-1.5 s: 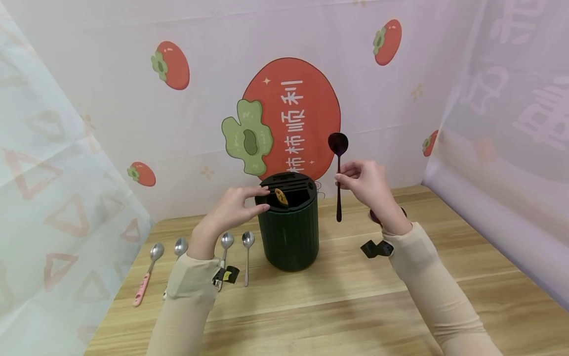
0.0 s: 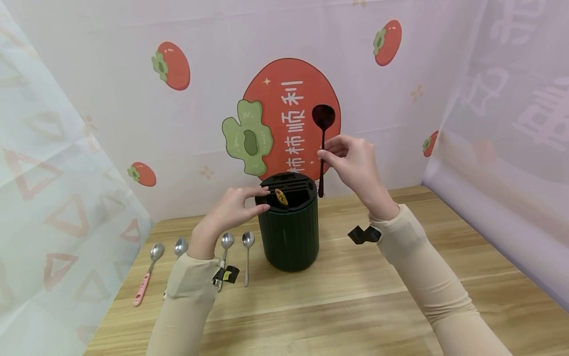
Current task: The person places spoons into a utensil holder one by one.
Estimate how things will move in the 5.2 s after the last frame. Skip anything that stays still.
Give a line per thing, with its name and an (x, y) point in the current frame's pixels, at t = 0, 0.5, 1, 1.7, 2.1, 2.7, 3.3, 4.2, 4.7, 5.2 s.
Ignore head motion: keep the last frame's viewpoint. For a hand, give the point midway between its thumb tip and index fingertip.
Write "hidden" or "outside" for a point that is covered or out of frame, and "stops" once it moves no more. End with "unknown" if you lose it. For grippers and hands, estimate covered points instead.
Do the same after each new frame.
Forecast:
purple long-handled round spoon: (322, 151) (314, 148) (308, 157) (305, 167) (304, 171) (303, 175) (302, 179) (284, 188) stops
right hand: (321, 150) (313, 149) (305, 154) (304, 163) (302, 167) (300, 172) (300, 176) (310, 178) (331, 181) (344, 191)

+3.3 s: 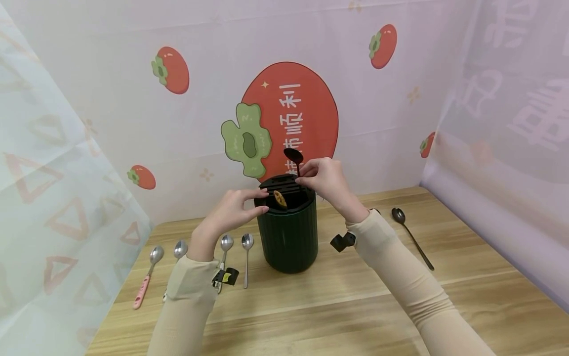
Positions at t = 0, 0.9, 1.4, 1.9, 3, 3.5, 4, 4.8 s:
purple long-handled round spoon: (300, 180) (282, 189) stops
right hand: (298, 178) (308, 179) (329, 182) (342, 192) (368, 210) (376, 217) (382, 225) (386, 234)

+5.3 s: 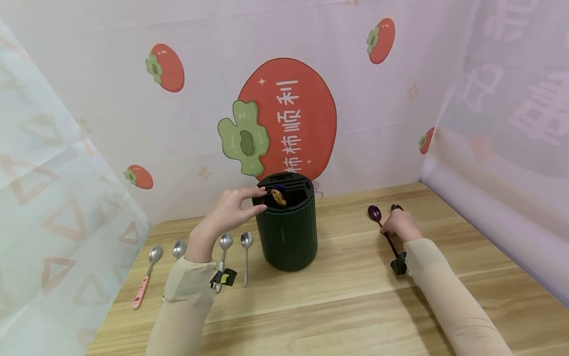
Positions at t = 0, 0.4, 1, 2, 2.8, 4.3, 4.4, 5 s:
purple long-handled oval spoon: (388, 237) (387, 236) (385, 237) (383, 236) (383, 232) (369, 216) (368, 214) (363, 208)
right hand: (386, 233) (386, 234) (385, 234) (382, 234) (381, 229) (370, 210) (369, 208) (363, 203)

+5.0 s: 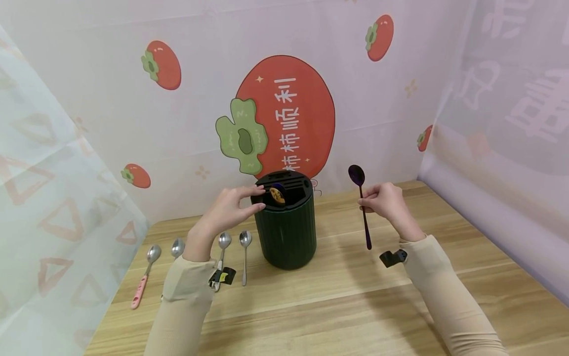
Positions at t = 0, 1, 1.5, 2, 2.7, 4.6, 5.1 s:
purple long-handled oval spoon: (364, 207) (355, 197) (346, 190) (338, 183) (327, 173) (301, 146) (300, 150)
right hand: (362, 201) (354, 192) (346, 186) (337, 180) (325, 170) (299, 145) (297, 146)

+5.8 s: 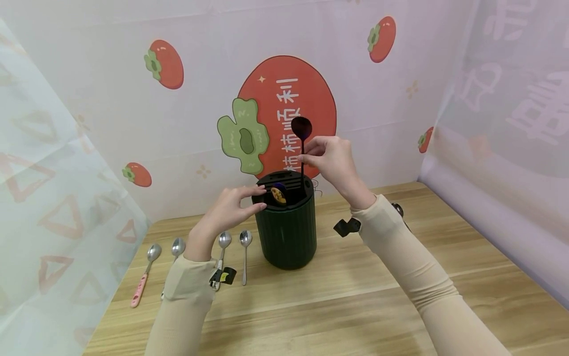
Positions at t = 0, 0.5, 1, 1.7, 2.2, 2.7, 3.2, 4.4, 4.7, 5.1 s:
purple long-handled oval spoon: (302, 161) (302, 167) (301, 173) (299, 178) hidden hidden hidden hidden hidden hidden
right hand: (301, 155) (300, 161) (297, 169) (298, 175) (319, 174) (340, 180) (355, 188) (387, 205) (394, 208) (403, 212)

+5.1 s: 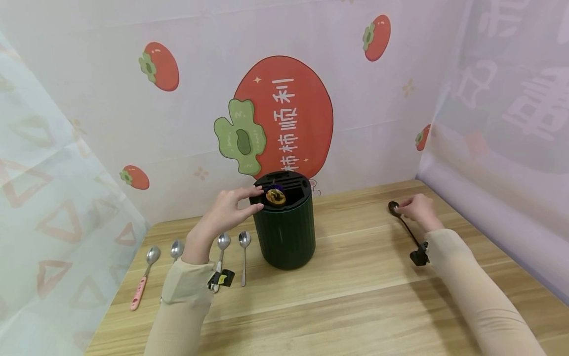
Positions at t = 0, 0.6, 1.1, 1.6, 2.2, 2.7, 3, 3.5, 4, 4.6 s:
black long-handled spoon: (410, 233) (410, 233) (411, 233) (408, 233) (404, 234) (401, 231) (399, 228) (397, 224) (394, 220) (389, 214)
right hand: (401, 210) (405, 219) (407, 227) (405, 228) (401, 228) (399, 226) (398, 223) (396, 217) (392, 212) (388, 206)

